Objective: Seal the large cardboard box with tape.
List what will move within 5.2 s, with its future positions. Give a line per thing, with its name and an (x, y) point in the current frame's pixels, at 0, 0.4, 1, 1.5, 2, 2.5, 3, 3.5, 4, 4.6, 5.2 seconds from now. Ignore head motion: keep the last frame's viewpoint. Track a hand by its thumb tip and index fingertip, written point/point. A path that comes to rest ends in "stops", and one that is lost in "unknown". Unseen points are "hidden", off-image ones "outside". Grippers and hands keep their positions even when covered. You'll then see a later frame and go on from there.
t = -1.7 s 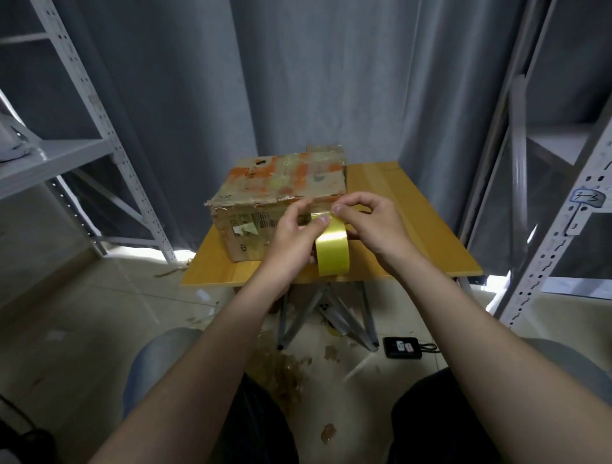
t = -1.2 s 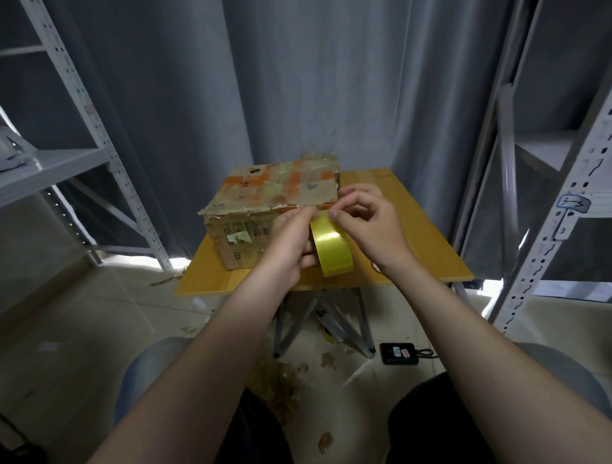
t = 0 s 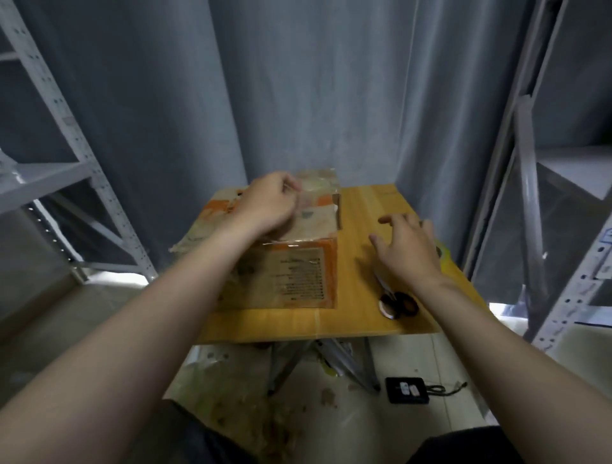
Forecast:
large cardboard box with orange print: (273, 247) (273, 247) (273, 247) (273, 247) (273, 247) (272, 241) (258, 230) (271, 234) (278, 230) (290, 232) (290, 232)
yellow tape roll: (442, 255) (410, 259) stops
left hand: (294, 194)/(301, 197) (269, 209)/(278, 207) (274, 199)/(273, 194) (278, 183)/(267, 185) (290, 183)/(268, 177) (288, 184)/(261, 186) (237, 157)/(222, 168) (213, 173)/(187, 170) (223, 171)/(201, 153) (260, 152)/(261, 154) (263, 151)/(255, 157)
right hand: (372, 233)/(381, 221) (277, 194)/(292, 188) (273, 205)/(289, 193) (289, 184)/(305, 178) (307, 177)/(309, 180) (313, 174)/(318, 179) (322, 150)/(332, 158) (339, 151)/(352, 173) (280, 155)/(308, 143) (298, 142)/(317, 142) (315, 137)/(322, 139)

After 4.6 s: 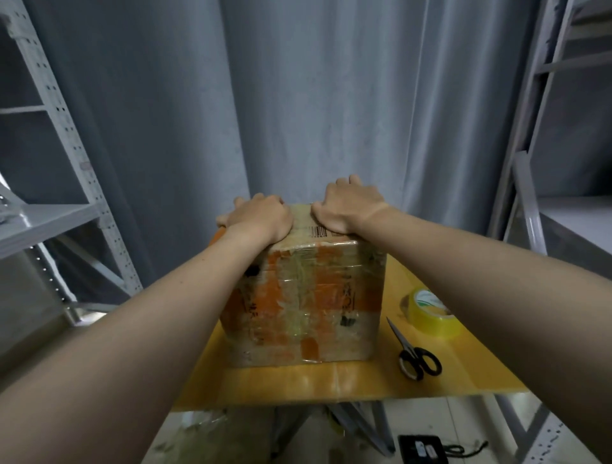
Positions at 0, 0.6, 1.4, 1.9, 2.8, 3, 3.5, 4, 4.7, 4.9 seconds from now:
large cardboard box with orange print: (304, 285) (304, 285) (306, 281) (299, 312) (299, 347) (310, 345) (310, 345) (310, 346) (294, 305) (304, 303)
left hand: (280, 207)/(278, 206) (281, 204)/(272, 208) (269, 184)/(267, 202) (250, 229)/(249, 237) (278, 267)/(270, 252) (300, 251)/(281, 247) (302, 252)/(282, 247) (301, 253)/(281, 248) (234, 202)/(236, 220) (221, 188)/(213, 188)
right hand: (317, 198)/(333, 195) (330, 191)/(335, 191) (348, 175)/(354, 184) (348, 211)/(362, 228) (308, 294)/(326, 271) (304, 299)/(321, 276) (311, 254)/(333, 248) (330, 242)/(333, 247) (353, 201)/(358, 219) (365, 179)/(370, 195)

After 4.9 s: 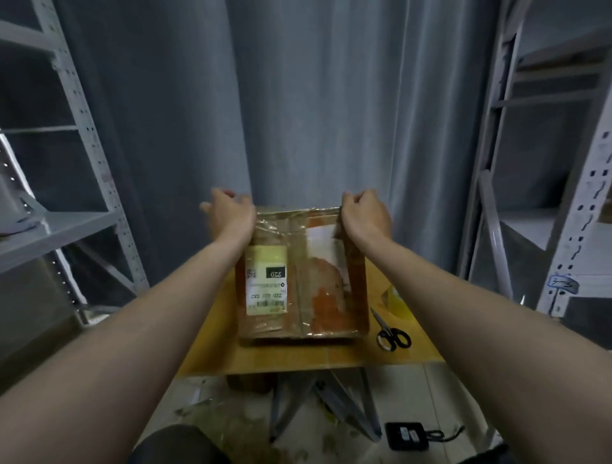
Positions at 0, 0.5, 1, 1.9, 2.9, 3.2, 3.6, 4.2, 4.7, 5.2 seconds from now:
large cardboard box with orange print: (301, 275) (309, 290) (311, 287) (311, 287) (296, 305) (294, 309) (300, 308) (308, 304) stops
yellow tape roll: (399, 302) (399, 302) (399, 302) (399, 302) (399, 302) (399, 302) (399, 302) (408, 304) (363, 219) (290, 231)
left hand: (240, 197)/(232, 197) (256, 240)/(238, 224) (289, 212)/(276, 213) (287, 219)/(272, 216) (226, 276)/(230, 277) (238, 281)/(244, 294) (242, 283)/(247, 290) (284, 268)/(280, 269) (332, 253)/(323, 231) (300, 262)/(291, 248)
right hand: (349, 191)/(352, 204) (335, 209)/(351, 201) (311, 214)/(333, 212) (341, 208)/(348, 208) (343, 259)/(355, 258) (351, 278)/(360, 277) (363, 280)/(365, 286) (419, 311)/(419, 303) (358, 232)/(363, 229) (297, 213)/(302, 192)

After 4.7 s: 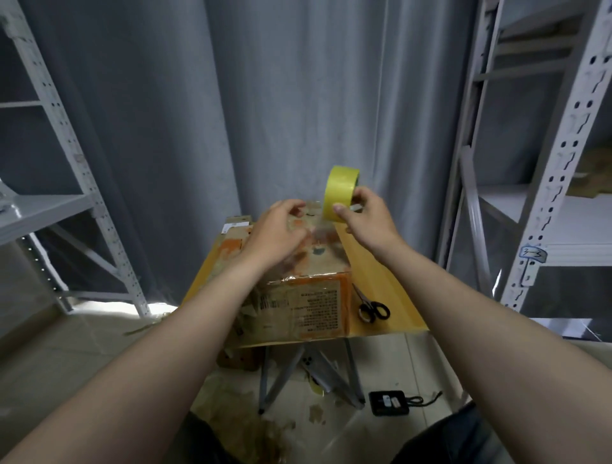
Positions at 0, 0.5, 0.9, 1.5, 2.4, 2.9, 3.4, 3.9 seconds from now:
yellow tape roll: (340, 193) (266, 203) (261, 225) (224, 282) (235, 320) (237, 324) (240, 327) (248, 329)
left hand: (311, 228)/(303, 206) (276, 236)/(267, 222) (267, 231)/(257, 236) (235, 234)/(233, 257) (251, 268)/(258, 280) (249, 273)/(254, 283) (251, 277)/(256, 296) (252, 281)/(258, 297)
right hand: (336, 206)/(341, 203) (271, 185)/(277, 164) (266, 185)/(272, 190) (242, 191)/(247, 193) (257, 208)/(266, 211) (255, 221)/(265, 218) (246, 220)/(255, 223) (241, 225)/(262, 225)

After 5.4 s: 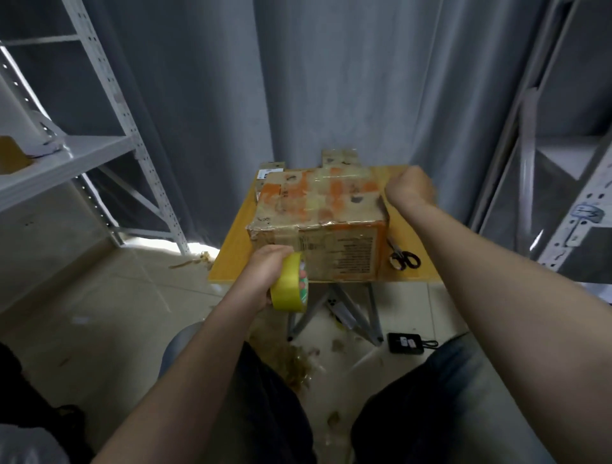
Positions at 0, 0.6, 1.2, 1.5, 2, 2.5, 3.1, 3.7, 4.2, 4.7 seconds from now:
yellow tape roll: (290, 281) (290, 281) (290, 283) (290, 283) (292, 283) (291, 287) (313, 304) (326, 307) (306, 315) (305, 318)
black-handled scissors: (401, 255) (398, 251) (336, 228) (340, 240) (316, 241) (321, 243) (353, 170) (408, 263) stops
left hand: (290, 250)/(295, 249) (290, 249)/(297, 251) (291, 249)/(296, 250) (289, 249)/(295, 252) (291, 250)/(297, 254) (294, 254)/(300, 260) (329, 270)/(332, 277) (342, 273)/(343, 283) (320, 279)/(324, 291) (320, 283)/(324, 291)
right hand: (395, 183)/(394, 188) (396, 252)/(413, 258) (340, 241)/(343, 242) (342, 251)/(359, 250) (321, 252)/(335, 250) (327, 253)/(331, 248) (347, 173)/(355, 175) (402, 204)/(406, 213) (245, 230)/(256, 196) (248, 238)/(250, 212)

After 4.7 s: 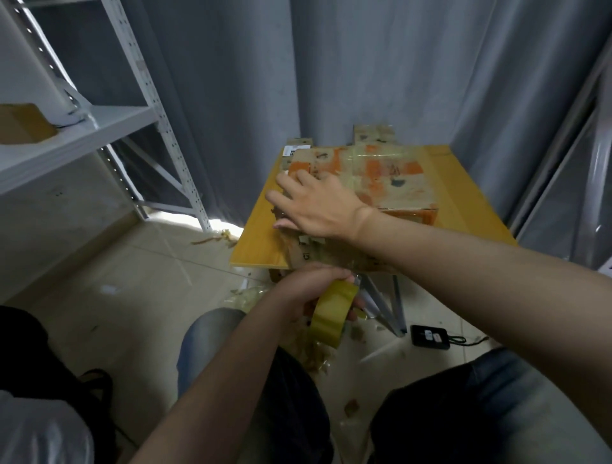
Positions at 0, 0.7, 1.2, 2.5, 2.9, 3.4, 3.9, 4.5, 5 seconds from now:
yellow tape roll: (334, 312) (330, 235) (340, 217) (319, 287) (310, 295) (307, 316) (306, 288) (300, 206) (303, 192)
left hand: (351, 275)/(355, 284) (344, 212)/(338, 187) (349, 184)/(333, 172) (338, 250)/(330, 248) (332, 258)/(328, 258) (333, 274)/(327, 283) (330, 243)/(337, 265) (310, 170)/(328, 186) (313, 144)/(326, 166)
right hand: (274, 222)/(277, 192) (317, 189)/(322, 195) (339, 166)/(343, 171) (339, 124)/(339, 129) (332, 113)/(333, 116) (326, 103)/(327, 108) (324, 111)/(328, 115) (318, 127)/(325, 128) (320, 142)/(326, 141)

